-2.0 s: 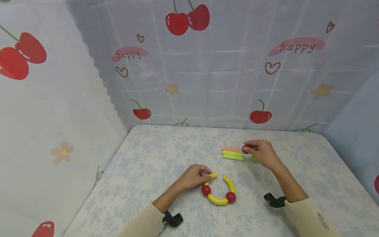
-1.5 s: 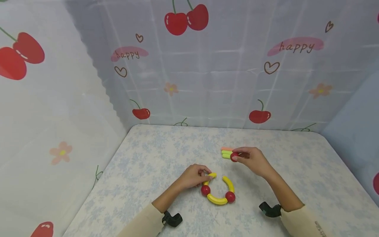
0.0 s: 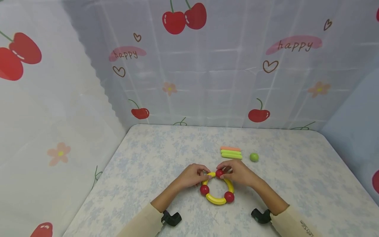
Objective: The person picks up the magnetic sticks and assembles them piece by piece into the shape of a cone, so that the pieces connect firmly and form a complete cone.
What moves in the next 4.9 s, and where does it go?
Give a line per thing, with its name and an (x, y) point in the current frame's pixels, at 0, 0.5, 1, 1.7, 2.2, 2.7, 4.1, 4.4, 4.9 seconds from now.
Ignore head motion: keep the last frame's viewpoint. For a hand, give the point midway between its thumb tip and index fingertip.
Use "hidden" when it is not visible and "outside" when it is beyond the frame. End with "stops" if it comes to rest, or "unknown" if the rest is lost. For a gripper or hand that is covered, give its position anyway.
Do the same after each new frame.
lime green magnetic stick: (232, 156) (232, 156) (232, 156) (232, 156) (232, 156) (232, 157) (227, 161) (226, 159) (222, 159)
right hand: (221, 173) (230, 183) (229, 181) (233, 161) (234, 161) (234, 163) (232, 166) (229, 165) (224, 166)

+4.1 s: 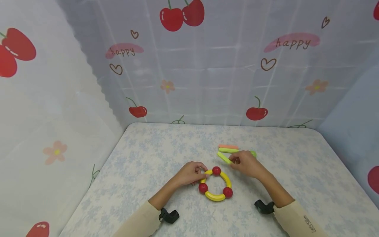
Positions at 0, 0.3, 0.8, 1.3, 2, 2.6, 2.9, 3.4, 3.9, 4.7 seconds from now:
red magnetic ball: (217, 170) (217, 170) (217, 170) (217, 170) (217, 170) (217, 171) (216, 171) (219, 173) (221, 172) (230, 178)
lime green magnetic stick: (225, 159) (224, 158) (220, 157) (218, 161) (217, 161) (217, 161) (218, 161) (221, 163) (223, 163) (232, 169)
right hand: (230, 164) (227, 163) (222, 164) (219, 166) (219, 168) (221, 170) (220, 170) (224, 172) (224, 172) (235, 179)

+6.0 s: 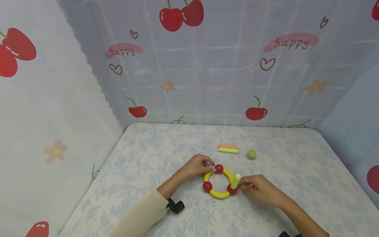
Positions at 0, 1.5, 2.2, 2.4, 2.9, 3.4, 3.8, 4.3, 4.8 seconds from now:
lime green magnetic stick: (229, 150) (227, 151) (227, 156) (226, 157) (224, 157) (224, 155) (222, 157) stops
left hand: (217, 169) (211, 173) stops
right hand: (239, 186) (229, 154) (231, 159) (231, 160) (228, 161) (226, 160) (224, 161) (223, 163) (224, 166)

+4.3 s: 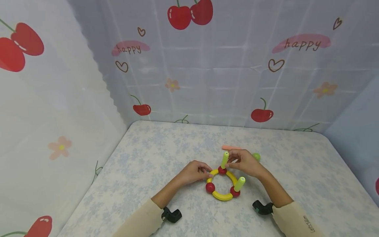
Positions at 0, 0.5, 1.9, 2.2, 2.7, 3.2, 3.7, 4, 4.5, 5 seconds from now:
red magnetic ball: (235, 192) (235, 192) (223, 195) (215, 193) (210, 191) stops
lime green magnetic stick: (240, 184) (239, 184) (226, 188) (215, 185) (210, 182) stops
lime green magnetic stick: (225, 160) (224, 160) (236, 166) (238, 173) (239, 182) stops
right hand: (227, 165) (228, 168) (238, 173) (242, 179) (243, 187) (243, 168) (233, 150) (231, 149) (230, 153) (228, 155)

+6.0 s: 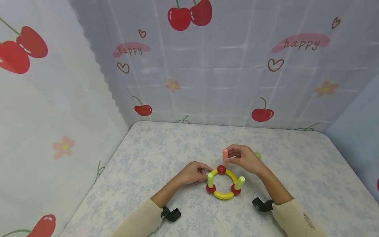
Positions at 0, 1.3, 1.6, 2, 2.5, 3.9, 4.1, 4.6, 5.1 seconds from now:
green magnetic ball: (258, 156) (258, 156) (258, 156) (258, 156) (258, 156) (253, 154) (251, 150) (241, 144) (231, 146)
right hand: (226, 157) (225, 160) (232, 156) (240, 152) (253, 149) (254, 154) (253, 151) (243, 145) (234, 147)

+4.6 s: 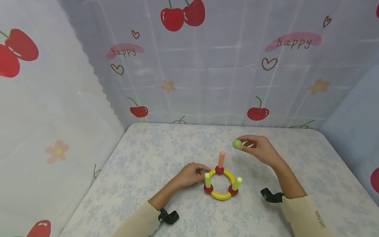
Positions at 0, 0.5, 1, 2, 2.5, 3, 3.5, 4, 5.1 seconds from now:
orange magnetic stick: (221, 159) (221, 159) (221, 159) (222, 160) (221, 163) (221, 167) hidden hidden hidden
green magnetic ball: (237, 144) (227, 146) (224, 148) (224, 149) (223, 154) (220, 160) (218, 164) stops
left hand: (209, 173) (209, 173) (209, 174) (211, 180) (215, 176) (216, 176) (216, 177) (213, 169) (217, 171)
right hand: (239, 144) (229, 147) (227, 149) (227, 149) (225, 154) (223, 160) (223, 163) (236, 159) (233, 180)

